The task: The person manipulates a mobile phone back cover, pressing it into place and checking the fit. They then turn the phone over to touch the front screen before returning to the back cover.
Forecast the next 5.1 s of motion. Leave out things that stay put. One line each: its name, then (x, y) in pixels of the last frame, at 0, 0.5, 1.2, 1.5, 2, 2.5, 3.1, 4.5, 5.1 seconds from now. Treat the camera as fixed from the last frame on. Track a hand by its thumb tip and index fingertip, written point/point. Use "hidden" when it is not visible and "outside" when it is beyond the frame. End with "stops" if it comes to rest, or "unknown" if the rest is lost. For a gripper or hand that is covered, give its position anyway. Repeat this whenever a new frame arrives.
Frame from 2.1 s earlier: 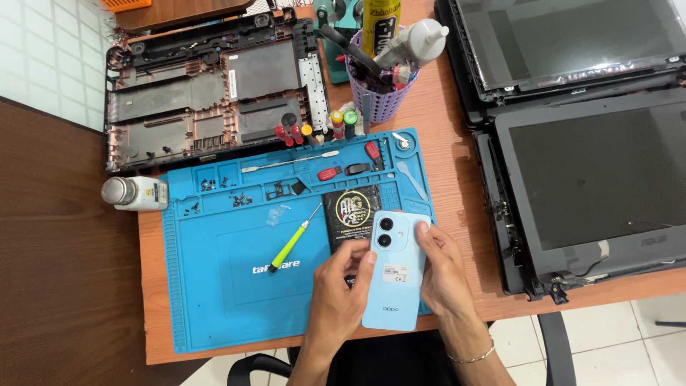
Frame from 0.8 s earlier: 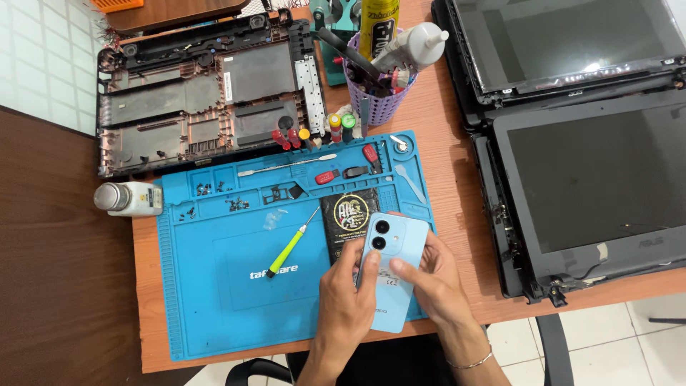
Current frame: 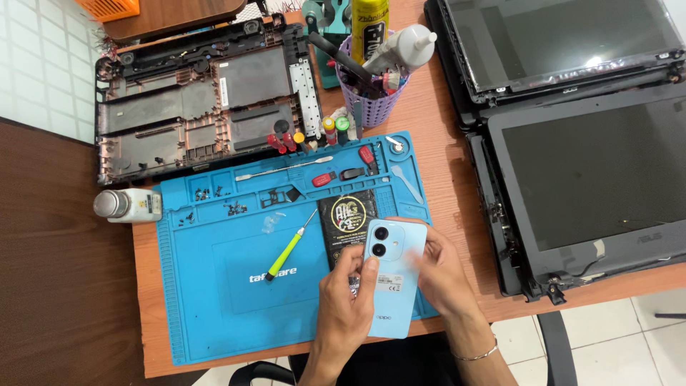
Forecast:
left hand: (374, 259)/(374, 255) (376, 263)/(375, 256) (370, 263)/(372, 257) (369, 265)/(371, 259) (364, 263)/(368, 257) stops
right hand: (406, 249)/(394, 223) (401, 245)/(391, 230) (413, 232)/(392, 233) (417, 231)/(389, 236) (435, 215)/(390, 220) (418, 232)/(409, 221) stops

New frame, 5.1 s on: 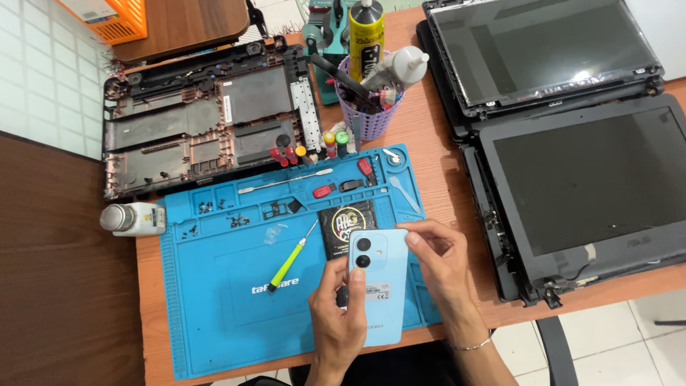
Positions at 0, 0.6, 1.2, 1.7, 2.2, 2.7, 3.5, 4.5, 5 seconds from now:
light blue Oppo phone: (376, 286) (373, 287) (382, 292) (378, 291) (370, 291) (380, 297) (373, 282) (367, 277) (365, 278)
left hand: (360, 272)/(361, 265) (357, 272)/(358, 265) (366, 277)/(367, 268) (367, 276)/(367, 269) (349, 272)/(358, 267) (361, 278)/(369, 270) (356, 265)/(359, 259) (364, 260)/(349, 250) (354, 245)/(344, 262)
right hand: (408, 237)/(400, 228) (406, 240)/(399, 231) (428, 199)/(420, 234) (406, 237)/(395, 237) (402, 277)/(386, 226) (413, 232)/(398, 238) (409, 253)/(384, 241) (378, 288)/(378, 242) (375, 287)/(374, 243)

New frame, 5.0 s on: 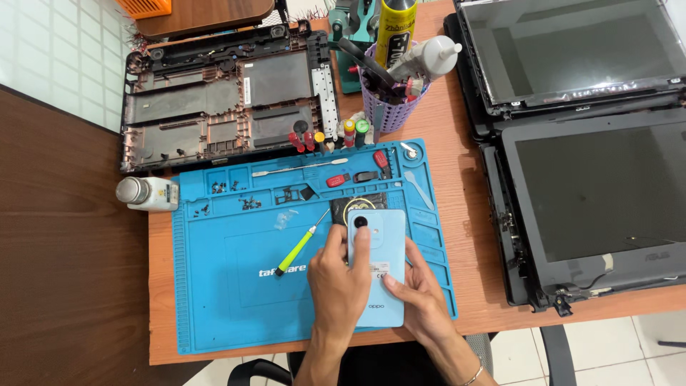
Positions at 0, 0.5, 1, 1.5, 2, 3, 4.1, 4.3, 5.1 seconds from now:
light blue Oppo phone: (376, 268) (378, 269) (399, 245) (413, 233) (417, 233) (409, 235) (422, 227) (425, 230) (413, 244)
left hand: (368, 234)/(356, 250) (392, 247)/(362, 241) (396, 267)/(378, 267) (410, 280)/(381, 252) (399, 275)/(386, 255) (402, 269)/(384, 254) (404, 279)/(384, 256) (360, 261)/(368, 258) (395, 276)/(386, 257)
right hand: (387, 278)/(387, 234) (398, 268)/(389, 233) (420, 247)/(413, 214) (433, 238)/(430, 203) (436, 238)/(433, 203) (428, 242)/(428, 204) (441, 237)/(449, 195) (443, 236)/(443, 199) (430, 243)/(422, 210)

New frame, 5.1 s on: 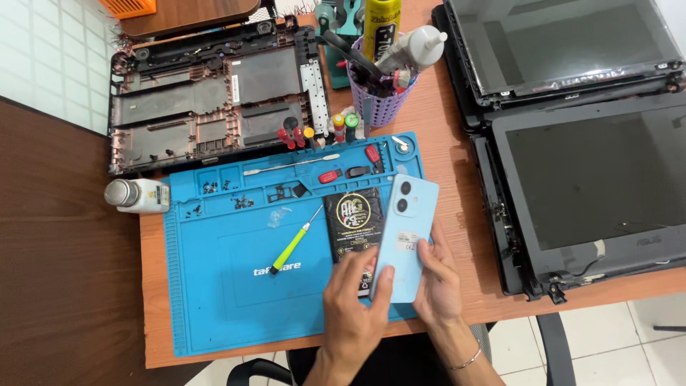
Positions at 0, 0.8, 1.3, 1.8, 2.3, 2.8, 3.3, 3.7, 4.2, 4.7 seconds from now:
left hand: (387, 271)/(378, 252) (426, 292)/(418, 256) (394, 286)/(381, 242) (394, 284)/(377, 245) (398, 285)/(379, 243) (390, 287)/(383, 255) (408, 293)/(402, 257) (400, 298)/(392, 257) (385, 294)/(368, 253) (379, 289)/(358, 254)
right hand: (422, 237)/(414, 205) (446, 238)/(411, 203) (449, 226)/(408, 196) (443, 227)/(399, 200) (436, 232)/(393, 203) (437, 224)/(393, 201) (438, 228)/(393, 203) stops

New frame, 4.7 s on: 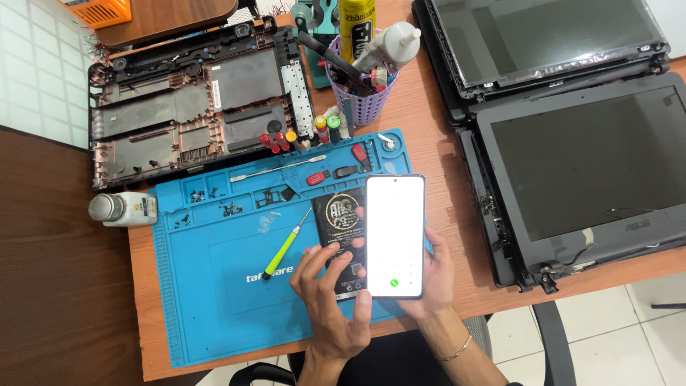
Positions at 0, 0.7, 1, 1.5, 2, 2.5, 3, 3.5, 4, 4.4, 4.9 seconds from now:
light blue Oppo phone: (394, 236) (396, 237) (395, 236) (395, 238) (394, 237) (389, 226) (376, 249) (375, 259) (364, 238) (356, 242) (355, 239)
left hand: (367, 290)/(345, 256) (379, 290)/(349, 254) (379, 291)/(349, 254) (377, 289)/(352, 253) (386, 275)/(381, 269) (386, 268)/(375, 253) (345, 257)/(340, 245) (357, 267)/(363, 253) (344, 258)/(343, 248) (333, 262)/(333, 253) (334, 261)/(334, 252)
right hand: (427, 226)/(380, 201) (427, 226)/(382, 201) (427, 227)/(381, 201) (428, 223)/(381, 201) (423, 227)/(384, 201) (392, 241)/(401, 198) (399, 255)/(407, 233) (387, 270)/(399, 232) (384, 241)/(387, 203) (374, 246)/(377, 208) (376, 267)/(376, 207)

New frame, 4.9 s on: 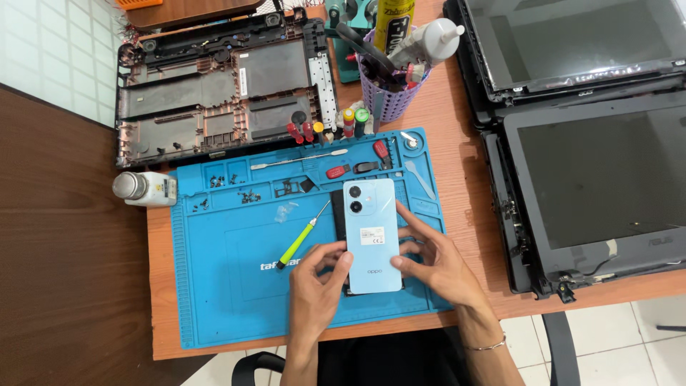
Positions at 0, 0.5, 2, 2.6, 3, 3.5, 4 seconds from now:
left hand: (349, 256)/(349, 247) (349, 257)/(343, 247) (358, 239)/(361, 220) (362, 227)/(367, 206) (368, 222)/(365, 189) (374, 223)/(365, 195) (379, 218)/(365, 189)
right hand: (391, 265)/(395, 205) (386, 262)/(388, 226) (381, 266)/(372, 216) (380, 262)/(376, 222) (381, 261)/(372, 219) (378, 262)/(379, 226) (380, 261)/(382, 228)

